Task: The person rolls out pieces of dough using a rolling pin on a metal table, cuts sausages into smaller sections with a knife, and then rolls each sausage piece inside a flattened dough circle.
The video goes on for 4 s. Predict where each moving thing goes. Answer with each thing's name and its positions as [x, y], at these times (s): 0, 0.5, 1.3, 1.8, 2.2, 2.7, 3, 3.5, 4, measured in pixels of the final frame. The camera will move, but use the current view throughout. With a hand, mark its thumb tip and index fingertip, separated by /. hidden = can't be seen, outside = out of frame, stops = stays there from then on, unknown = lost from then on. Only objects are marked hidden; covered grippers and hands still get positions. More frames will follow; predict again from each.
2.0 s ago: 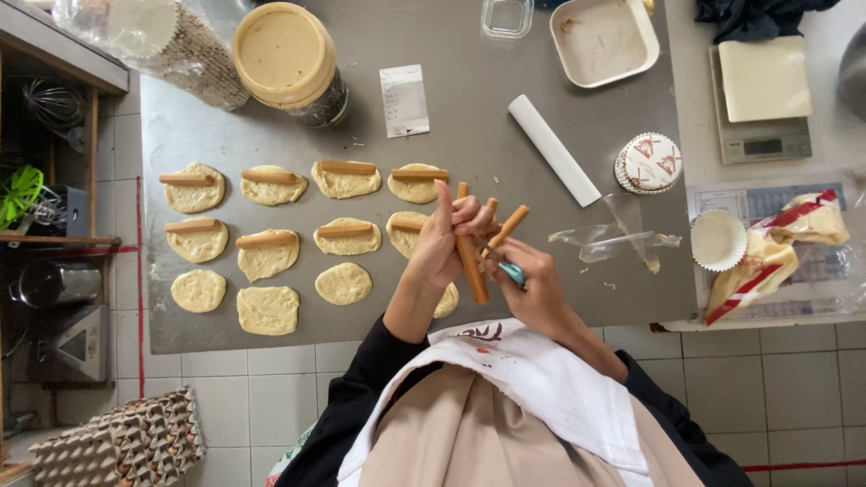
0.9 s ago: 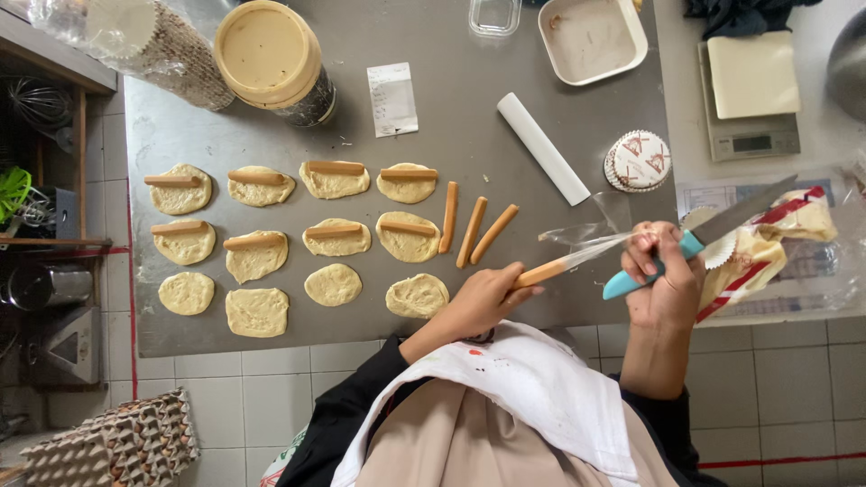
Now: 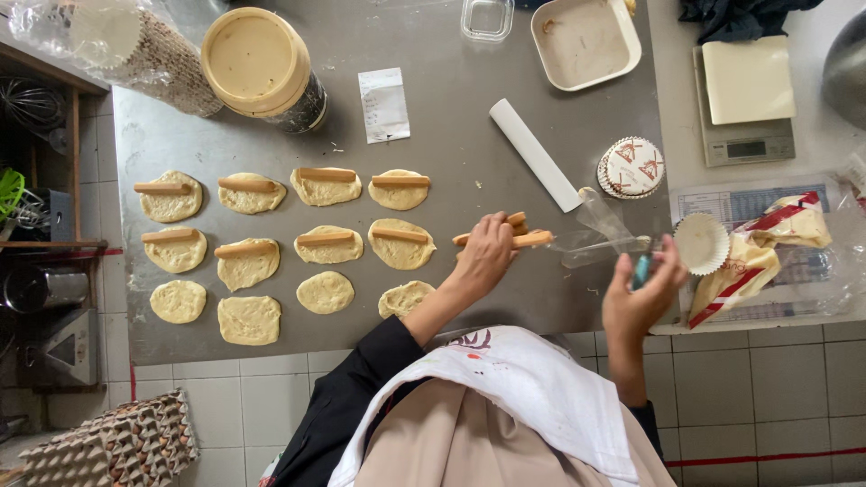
knife with turquoise handle: [641, 265] [567, 262] [527, 252] [526, 256] [521, 252] [518, 256] [514, 264] [508, 261] [505, 250]
sausage: [503, 223] [489, 210] [478, 221] stops
sausage: [501, 233] [502, 224] [477, 234] [479, 229] [479, 231] [481, 244] [479, 246] [480, 240] [479, 235]
sausage: [514, 241] [508, 236] [486, 244] stops
sausage: [525, 241] [522, 243] [492, 257] stops
left hand: [521, 253]/[506, 229] [525, 263]/[498, 200] [509, 265]/[480, 203] [504, 262]/[486, 212] [505, 258]/[485, 211] [506, 262]/[485, 216] [499, 262]/[482, 215] stops
right hand: [625, 255]/[669, 237] [562, 274]/[568, 254] [527, 269]/[528, 241] [527, 269]/[526, 247] [518, 264]/[520, 241] [514, 270]/[517, 247] [511, 275]/[515, 273] [503, 273]/[511, 274] [503, 262]/[514, 272]

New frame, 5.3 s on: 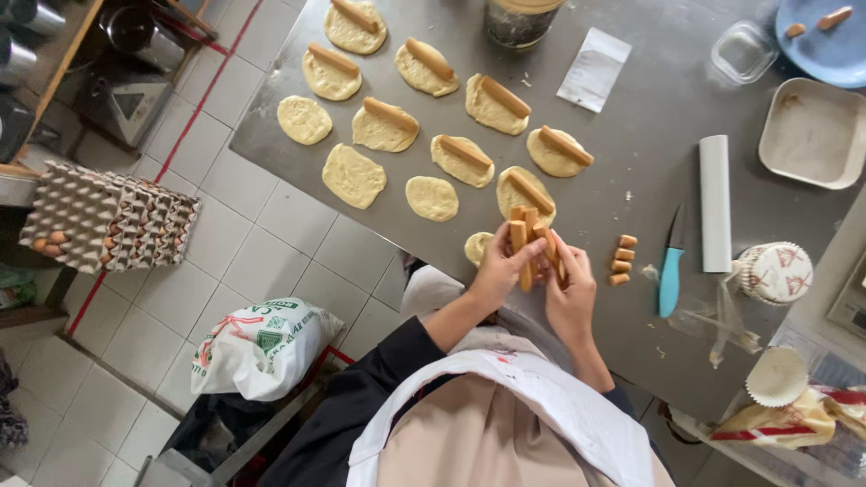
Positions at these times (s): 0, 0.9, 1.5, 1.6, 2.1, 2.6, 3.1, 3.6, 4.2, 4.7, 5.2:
sausage: [552, 254] [502, 258] stops
sausage: [532, 237] [427, 193] [435, 196] [437, 195] [435, 199] [453, 212] stops
sausage: [517, 230] [398, 176] [359, 171] [359, 166] [348, 166] [352, 166] [380, 198] stops
sausage: [521, 257] [392, 199] [347, 175] [344, 170] [321, 153] [304, 112] [313, 123] [292, 126] hidden hidden hidden
small round dough piece: [304, 119] [304, 119] [304, 119] [304, 119] [304, 119] [304, 119] [306, 135] [292, 124] [284, 126] [273, 132] [293, 154]
left hand: [537, 241]/[531, 227] [403, 188]/[413, 174] [355, 183]/[366, 151] [349, 177]/[359, 152] [330, 158]/[342, 141] [313, 138]/[327, 111] [301, 132]/[313, 109] [281, 130]/[290, 106] [269, 131]/[274, 124] [265, 151]/[265, 132] [289, 166]/[302, 143]
right hand: [544, 261]/[551, 232] [420, 198]/[428, 177] [429, 190]/[424, 175] [430, 191]/[426, 177] [407, 171]/[408, 154] [320, 152]/[320, 133] [318, 139]/[322, 118] [301, 145]/[309, 122] [300, 146]/[297, 137] [284, 168]/[284, 149] [303, 173]/[306, 154]

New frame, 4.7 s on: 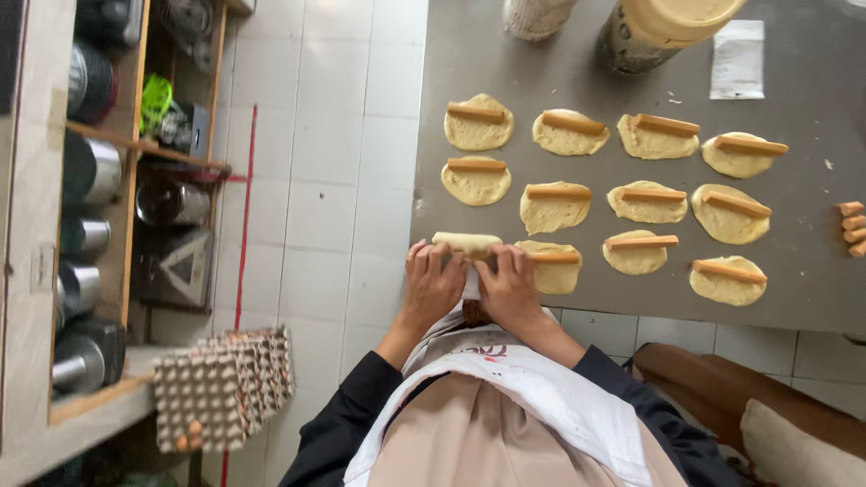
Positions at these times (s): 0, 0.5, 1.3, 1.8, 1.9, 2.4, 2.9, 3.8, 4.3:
small round dough piece: [467, 243] [482, 255] [490, 243] [486, 241] [491, 243] [486, 257] [472, 255] [468, 262] [468, 262]
oval dough piece: [476, 180] [476, 180] [476, 180] [476, 180] [476, 180] [476, 180] [476, 180] [487, 181] [486, 195]
left hand: [464, 266]/[461, 247] [470, 267]/[485, 239] [498, 249]/[495, 217] [483, 242]/[484, 220] [480, 243]/[486, 226] [477, 263]/[485, 237] [469, 262]/[476, 241] [473, 176]/[470, 156] [467, 198]/[474, 186]
right hand: [481, 273]/[476, 255] [493, 269]/[491, 248] [489, 251]/[496, 226] [494, 254]/[501, 227] [492, 256]/[504, 229] [495, 264]/[496, 238] [501, 264]/[496, 240] [501, 170]/[505, 155] [499, 195]/[498, 180]

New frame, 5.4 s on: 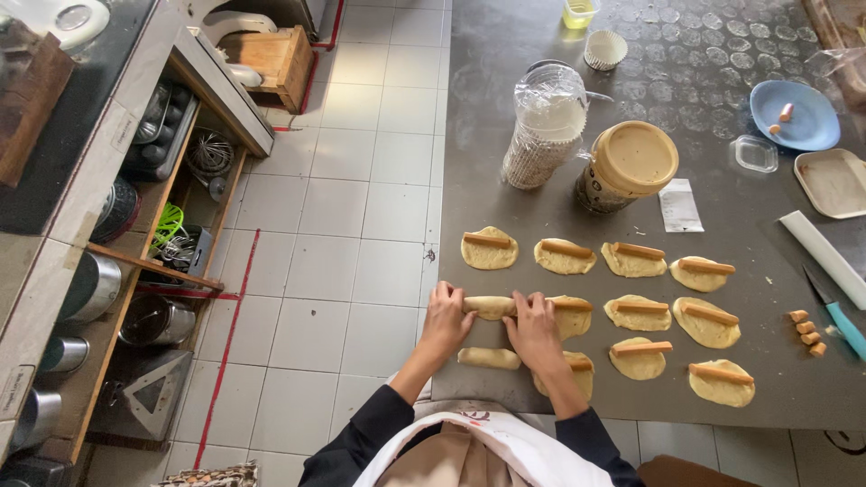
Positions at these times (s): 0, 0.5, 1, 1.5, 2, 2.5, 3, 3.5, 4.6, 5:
round dough piece: [489, 249] [489, 249] [489, 249] [489, 249] [489, 249] [486, 249] [482, 250] [487, 256] [485, 284] [479, 279]
left hand: [473, 314]/[463, 300] [480, 327]/[477, 301] [473, 333]/[469, 304] [474, 336]/[476, 312] [471, 278]/[458, 250] [474, 249]/[486, 234] [481, 282]/[476, 266] [477, 260]/[467, 251] [473, 296]/[485, 275] [465, 287]/[465, 262]
right hand: [506, 323]/[514, 296] [496, 329]/[498, 304] [498, 323]/[499, 300] [493, 333]/[492, 311] [502, 285]/[505, 267] [506, 253]/[504, 243] [505, 278]/[495, 263] [501, 258]/[508, 248] [502, 297]/[490, 271] [496, 287]/[495, 262]

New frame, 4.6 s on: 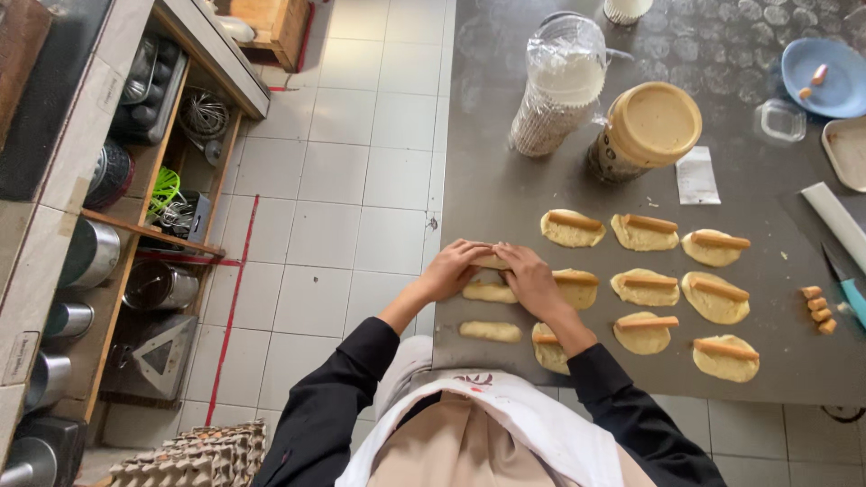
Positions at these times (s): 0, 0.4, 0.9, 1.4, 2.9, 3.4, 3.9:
oval dough piece: [489, 292] [489, 292] [491, 280] [501, 290] [549, 315] stops
squarish dough piece: [552, 349] [552, 349] [552, 349] [552, 349] [582, 361] [590, 358] [588, 369]
left hand: [477, 271]/[489, 250] [469, 263]/[470, 236] [480, 291]/[485, 272] [493, 300]/[486, 278] [553, 361]/[565, 335] [547, 364]/[563, 340] [546, 371]/[565, 342]
right hand: [507, 272]/[495, 246] [501, 263]/[501, 237] [498, 292]/[497, 272] [539, 298]/[543, 282] [579, 364]/[579, 340] [591, 373]/[585, 346] [575, 375]/[575, 349]

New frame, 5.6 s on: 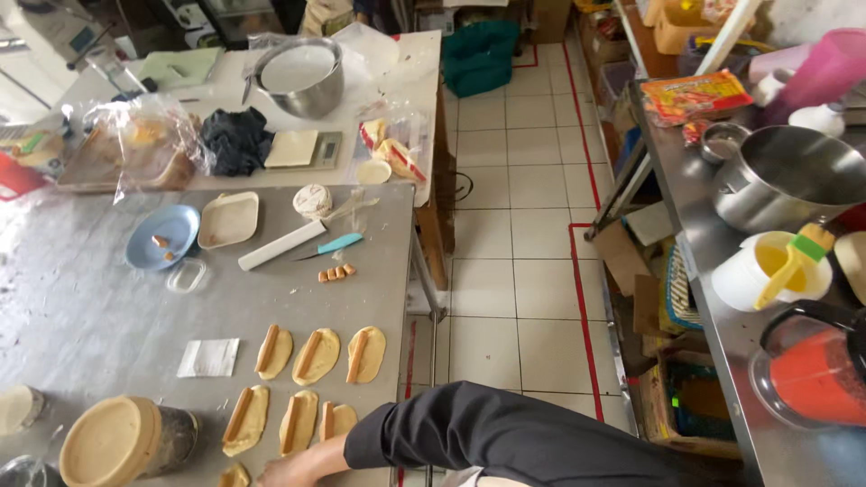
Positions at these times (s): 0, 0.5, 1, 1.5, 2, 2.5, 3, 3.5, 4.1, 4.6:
flattened dough piece: hidden hidden hidden outside outside outside outside [334, 486] stops
oval dough piece: [235, 476] [235, 476] [235, 476] [235, 476] [235, 476] [235, 476] [235, 476] [226, 456] [235, 452] [217, 467]

